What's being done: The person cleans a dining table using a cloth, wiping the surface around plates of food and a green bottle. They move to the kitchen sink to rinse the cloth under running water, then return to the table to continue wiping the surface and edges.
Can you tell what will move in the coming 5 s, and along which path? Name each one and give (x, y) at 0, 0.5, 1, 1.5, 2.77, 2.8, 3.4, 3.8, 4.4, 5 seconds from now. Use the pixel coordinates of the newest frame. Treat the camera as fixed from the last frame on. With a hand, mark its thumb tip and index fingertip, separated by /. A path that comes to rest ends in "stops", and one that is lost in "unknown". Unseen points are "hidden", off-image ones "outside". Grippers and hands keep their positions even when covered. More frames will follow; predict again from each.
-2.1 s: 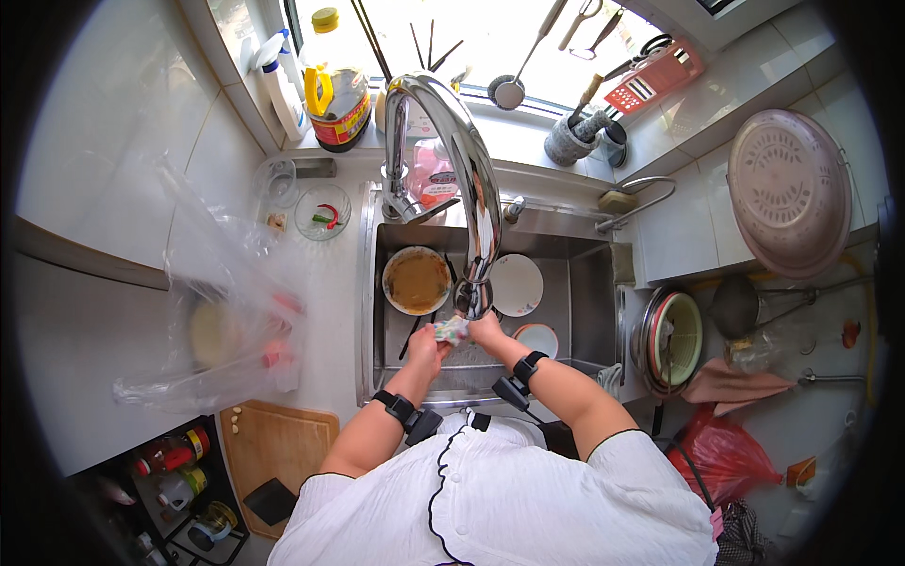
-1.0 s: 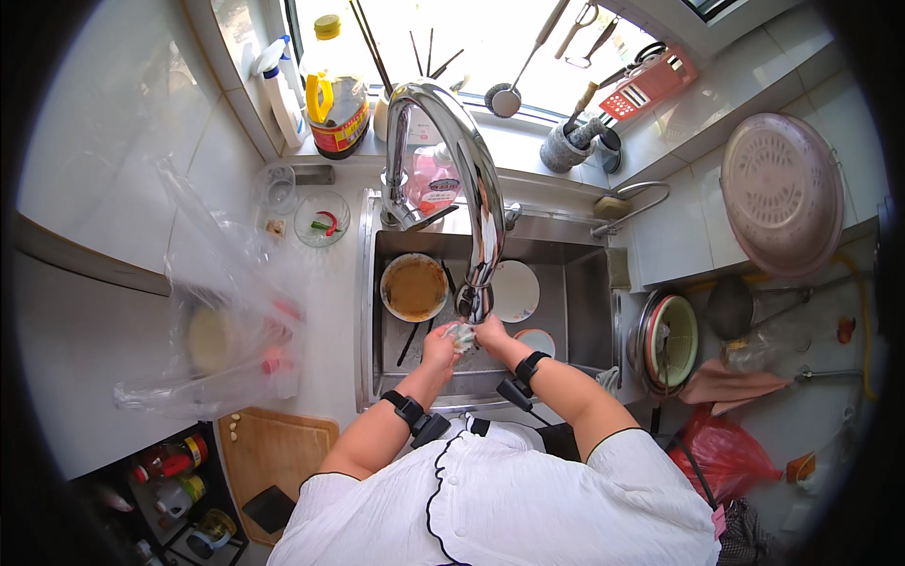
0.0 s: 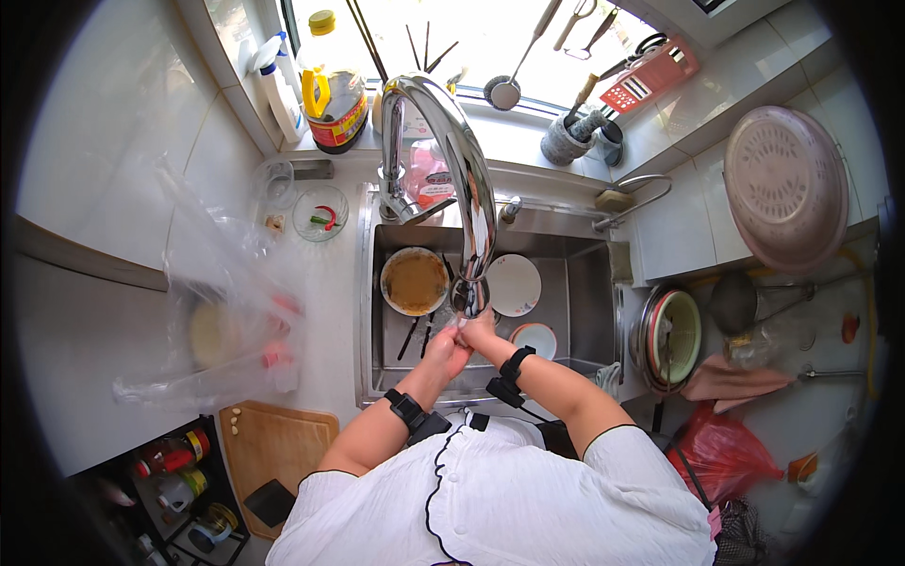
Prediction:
polka-dot cloth: (461, 325) (453, 331) (445, 338) (435, 323) (455, 325) (460, 323) (481, 341) (484, 336) hidden hidden
left hand: (455, 322)/(467, 315) (446, 327)/(455, 321) (421, 330)/(432, 327) (422, 321)/(444, 321) (452, 314)/(459, 330) (451, 313)/(459, 333) (487, 331)/(489, 344) (485, 329)/(480, 345) (487, 327)/(475, 337) (492, 330)/(489, 347)
right hand: (448, 314)/(461, 308) (440, 328)/(447, 335) (454, 315)/(460, 315) (448, 330)/(447, 325) (459, 327)/(449, 305) (461, 335)/(451, 313) (481, 318)/(482, 333) (487, 322)/(481, 322) (485, 320)/(482, 345) (494, 345)/(497, 335)

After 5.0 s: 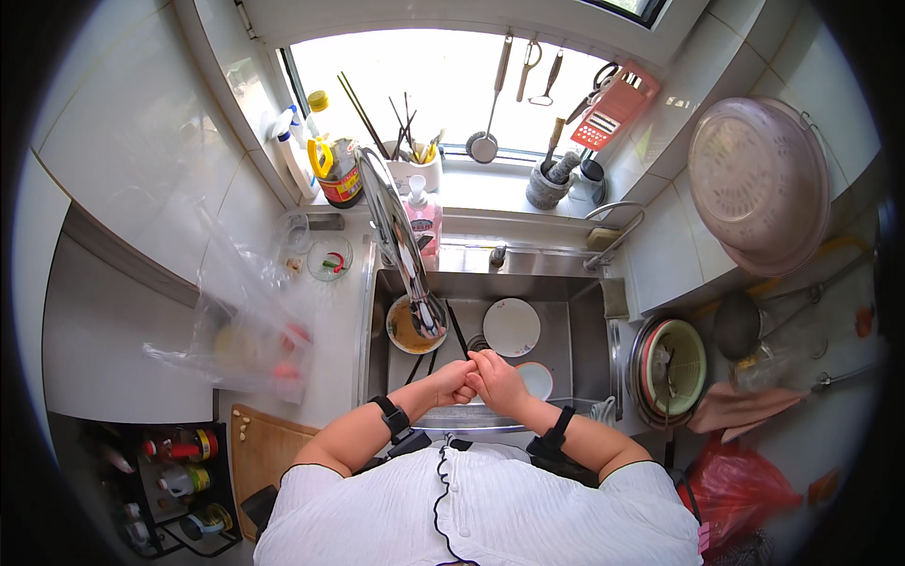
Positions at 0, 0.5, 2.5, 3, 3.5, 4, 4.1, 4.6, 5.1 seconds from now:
polka-dot cloth: hidden hidden hidden (471, 433) outside outside outside outside hidden
left hand: (479, 363)/(473, 377) (480, 360)/(473, 375) (443, 381)/(440, 375) (476, 455)/(471, 425) outside outside outside outside unknown
right hand: (471, 372)/(476, 364) (484, 352)/(480, 377) (504, 376)/(504, 362) (487, 446)/(489, 439) outside outside outside unknown

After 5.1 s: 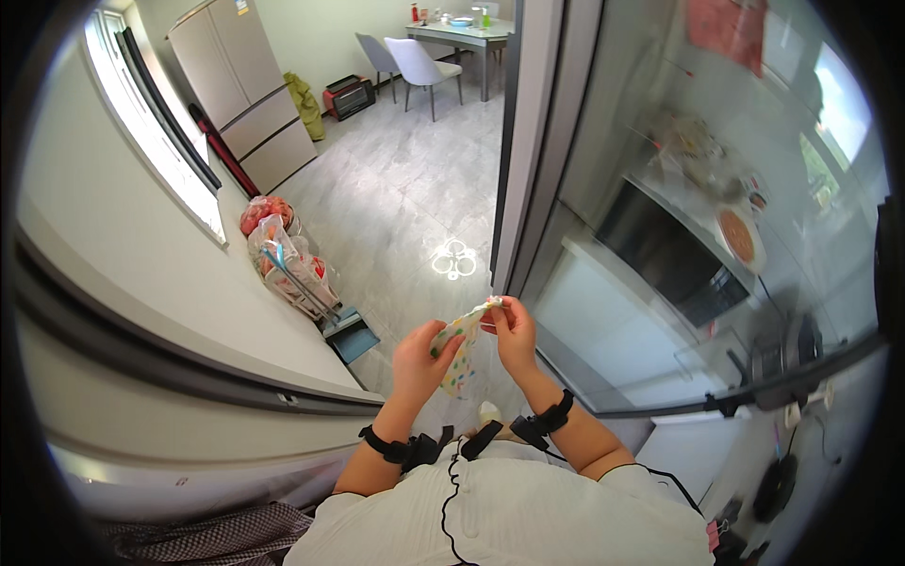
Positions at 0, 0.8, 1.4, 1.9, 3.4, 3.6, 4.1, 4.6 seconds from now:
polka-dot cloth: (461, 344) (421, 191) (393, 147) (435, 79) (465, 23) (481, 31) (496, 27) (500, 23)
left hand: (460, 339)/(443, 333) (430, 168)/(432, 171) (408, 123)/(410, 120) (410, 83)/(424, 86) unknown
right hand: (494, 308)/(490, 302) (446, 195)/(432, 197) (409, 145)/(400, 146) (428, 75)/(425, 79) (467, 22)/(469, 18) (481, 28)/(481, 23) (500, 15)/(500, 13) (495, 17)/(499, 18)

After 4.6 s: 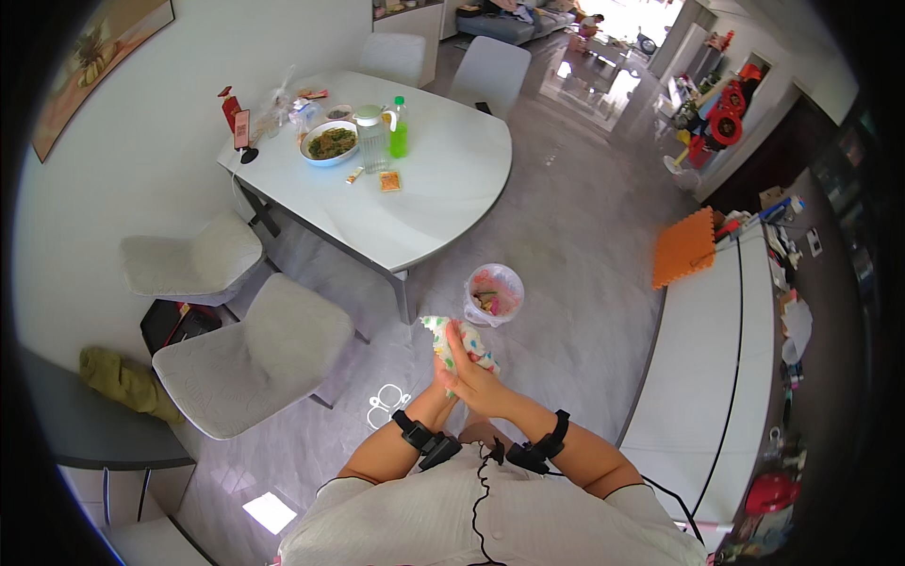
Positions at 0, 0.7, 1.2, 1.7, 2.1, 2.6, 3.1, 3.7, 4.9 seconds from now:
polka-dot cloth: (458, 344) (446, 232) (433, 244) (401, 231) (395, 256) (389, 274) (388, 271) (389, 250) (396, 233)
left hand: (446, 327)/(461, 326) (421, 214)/(452, 206) (413, 229)/(430, 227) (376, 241)/(391, 244) (385, 272)/(379, 280) (381, 287)/(376, 294) (388, 282)/(384, 290) (388, 259)/(378, 260) (380, 253)/(374, 258)
right hand: (445, 373)/(454, 327) (495, 229)/(484, 226) (466, 230)/(465, 234) (445, 217)/(443, 216) (433, 161)/(427, 155) (418, 155)/(408, 150) (426, 158)/(420, 159) (535, 231)/(534, 237) (422, 247)/(419, 239)

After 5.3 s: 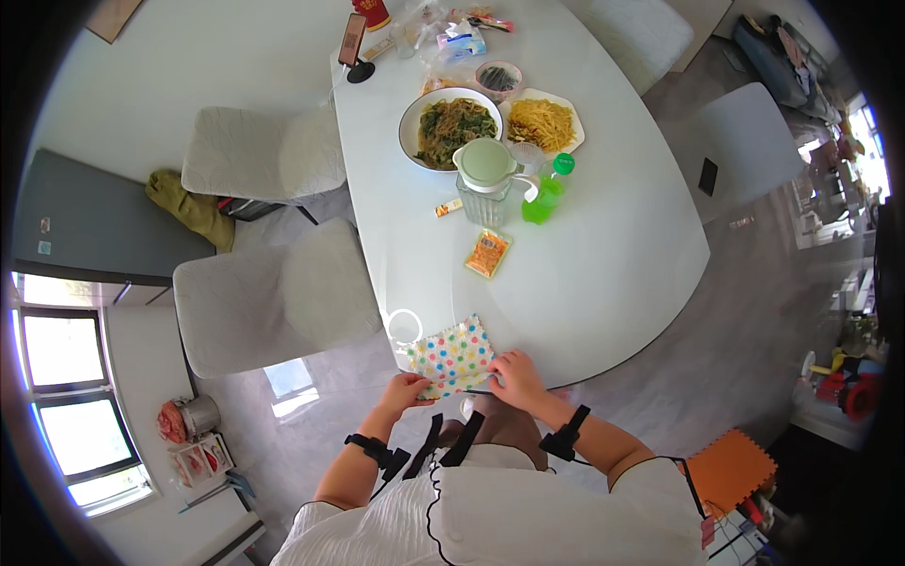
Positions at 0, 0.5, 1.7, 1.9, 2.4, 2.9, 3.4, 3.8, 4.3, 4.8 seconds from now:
polka-dot cloth: (451, 357) (450, 348) (420, 332) (405, 216) (403, 229) (402, 186) (426, 82) (383, 146) (382, 115) (401, 85)
left hand: (425, 379)/(429, 381) (416, 362)/(419, 368) (398, 423)/(403, 424) (398, 405)/(403, 406) (383, 343)/(386, 342) (366, 242)/(363, 243) (377, 215)/(377, 220) stops
right hand: (492, 376)/(492, 369) (482, 336)/(489, 330) (416, 343)/(402, 315) (395, 236)/(392, 208) (399, 255)/(391, 226) (379, 212)/(392, 178) (397, 89)/(422, 73) (374, 156)/(374, 136) (375, 116)/(380, 103) (390, 96)/(394, 82)

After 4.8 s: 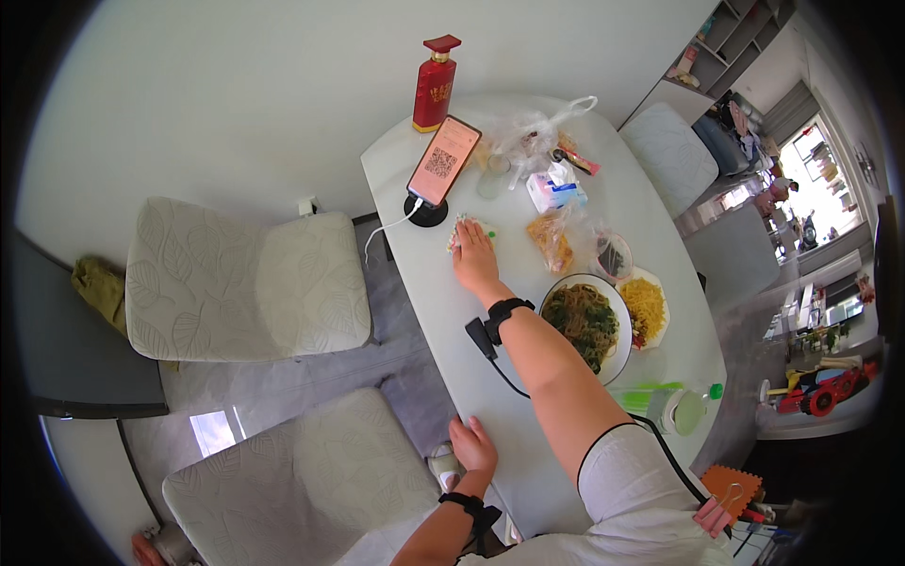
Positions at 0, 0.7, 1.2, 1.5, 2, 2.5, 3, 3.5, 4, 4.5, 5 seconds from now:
polka-dot cloth: (471, 235) (500, 227) (469, 248) (459, 306) (498, 336) (517, 214) (484, 242) (534, 469) (522, 441) (561, 445) (554, 477)
small white and yellow packet: (578, 410) (578, 410) (578, 410) (578, 410) (578, 410) (578, 410) (578, 410) (578, 410) (578, 410) (560, 402) (549, 408)
left hand: (472, 418)/(462, 418) (476, 416)/(465, 416) (477, 417)/(468, 416) (469, 418)/(461, 415) (464, 420)/(459, 415) (468, 424)/(466, 425) (470, 420)/(468, 420) (412, 453)/(425, 446) (484, 431)/(480, 423) (539, 410)/(535, 402) (530, 418)/(524, 411)
right hand: (456, 249)/(459, 227) (477, 236)/(485, 214) (456, 263)/(460, 237) (447, 324)/(438, 299) (476, 344)/(484, 317) (494, 210)/(515, 197) (462, 250)/(472, 225) (513, 492)/(514, 466) (512, 456)/(515, 433) (541, 464)/(550, 440) (541, 496)/(544, 476)

